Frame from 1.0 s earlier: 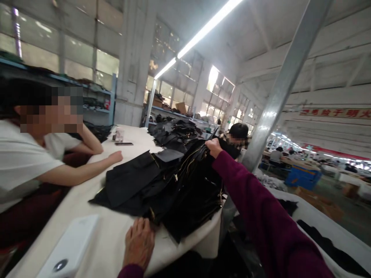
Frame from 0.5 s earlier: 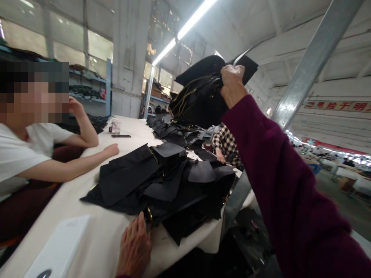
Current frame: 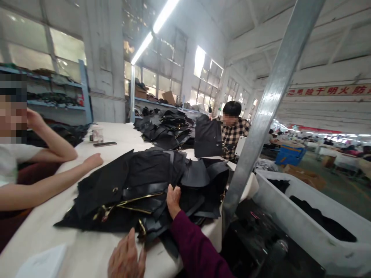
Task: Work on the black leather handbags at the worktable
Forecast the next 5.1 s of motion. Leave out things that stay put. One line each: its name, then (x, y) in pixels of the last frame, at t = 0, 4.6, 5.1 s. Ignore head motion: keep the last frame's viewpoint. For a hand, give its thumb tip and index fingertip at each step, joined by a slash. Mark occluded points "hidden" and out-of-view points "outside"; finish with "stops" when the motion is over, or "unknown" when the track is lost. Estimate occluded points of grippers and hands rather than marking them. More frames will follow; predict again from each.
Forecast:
stack of black handbag pieces: (136, 189) (96, 207) (96, 207)
black handbag piece with gold zipper: (138, 179) (120, 183) (121, 183)
black handheld thread trimmer: hidden (179, 171) (174, 179)
left hand: (141, 247)/(136, 230) (135, 199)/(138, 201) (137, 200)/(141, 203)
right hand: (170, 183)/(169, 188) (180, 184)/(183, 181) (171, 185)/(174, 183)

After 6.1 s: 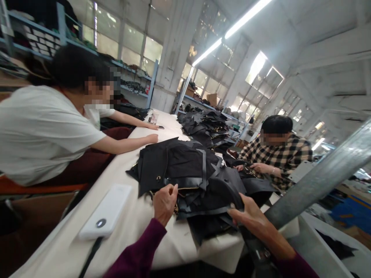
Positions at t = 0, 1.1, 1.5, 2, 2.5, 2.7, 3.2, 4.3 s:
black handbag piece with gold zipper: (174, 167) (186, 167) (184, 164) (183, 167) (185, 171) (187, 171) (191, 172) hidden
black handheld thread trimmer: (231, 196) (214, 218) (200, 197) (199, 209) (229, 208) (235, 220) (245, 239) (249, 259)
left hand: (176, 184)/(175, 194) (182, 190)/(180, 190) (184, 190)/(184, 190) (183, 191)/(183, 192) (184, 194)/(184, 195) (184, 195)/(183, 196) (184, 221)/(186, 201) unknown
right hand: (230, 208)/(231, 207) (216, 241)/(216, 236) (199, 213)/(202, 210) (203, 227)/(206, 220) (229, 224)/(234, 226) (233, 240)/(237, 241) (248, 267)/(249, 264) outside

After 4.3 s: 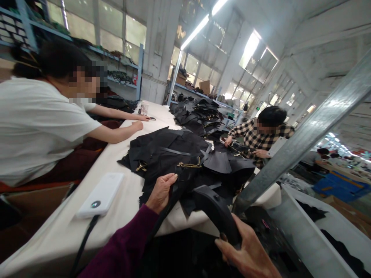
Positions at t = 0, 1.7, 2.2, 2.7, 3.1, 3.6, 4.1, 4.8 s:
black handbag piece with gold zipper: hidden hidden hidden hidden (163, 228) (162, 231) (160, 238) outside
black handheld thread trimmer: (219, 214) (239, 206) (225, 217) (206, 191) (207, 189) (199, 202) (206, 208) (200, 264)
right hand: (220, 240)/(219, 228) (233, 225)/(238, 223) (222, 234)/(225, 233) (206, 205)/(209, 204) (205, 201)/(208, 200) (199, 217)/(201, 214) (202, 227)/(205, 222) outside

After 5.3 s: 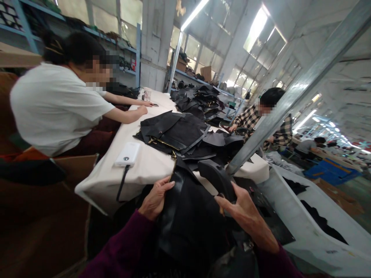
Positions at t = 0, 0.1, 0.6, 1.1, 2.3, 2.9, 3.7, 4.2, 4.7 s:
black handbag piece with gold zipper: (188, 220) (189, 220) (190, 210) (189, 210) (193, 169) (175, 170) (190, 165) (193, 167) (187, 170)
black handheld thread trimmer: (219, 180) (214, 193) (218, 184) (207, 185) (218, 155) (211, 142) (209, 191) (205, 187) (209, 182)
left hand: (178, 183)/(180, 176) (178, 184)/(181, 178) (178, 188)/(183, 175) (185, 188)/(191, 180) (182, 160)/(185, 156) (162, 155)/(164, 149) (180, 150)/(178, 149) (181, 154)/(180, 152) unknown
right hand: (216, 195)/(219, 193) (211, 207)/(213, 203) (219, 198)/(218, 194) (214, 202)/(211, 193) (218, 164)/(217, 162) (207, 149)/(211, 152) (210, 207)/(208, 191) (205, 201)/(204, 188) (207, 194)/(206, 183)

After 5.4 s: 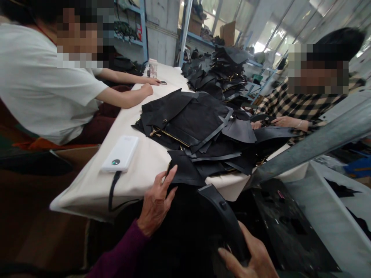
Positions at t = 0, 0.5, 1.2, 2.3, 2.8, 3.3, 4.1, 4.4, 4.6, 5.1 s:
black handbag piece with gold zipper: (183, 208) (186, 222) (185, 233) (200, 241) hidden (180, 150) (177, 149) (176, 149) (175, 148) (183, 147)
black handheld thread trimmer: (226, 219) (233, 226) (222, 213) (250, 227) (272, 245) (261, 235) (221, 176) (223, 174) (222, 181) (217, 190)
left hand: (178, 186)/(173, 167) (184, 174)/(177, 188) (184, 191)/(176, 204) (189, 195)/(184, 206) unknown
right hand: (223, 247)/(222, 220) (228, 257)/(229, 231) (218, 245)/(218, 223) (249, 256)/(249, 245) outside/(265, 264) (259, 261)/(256, 249) (219, 189)/(222, 190) (219, 185)/(223, 188) (219, 196)/(224, 200) (216, 212)/(220, 210)

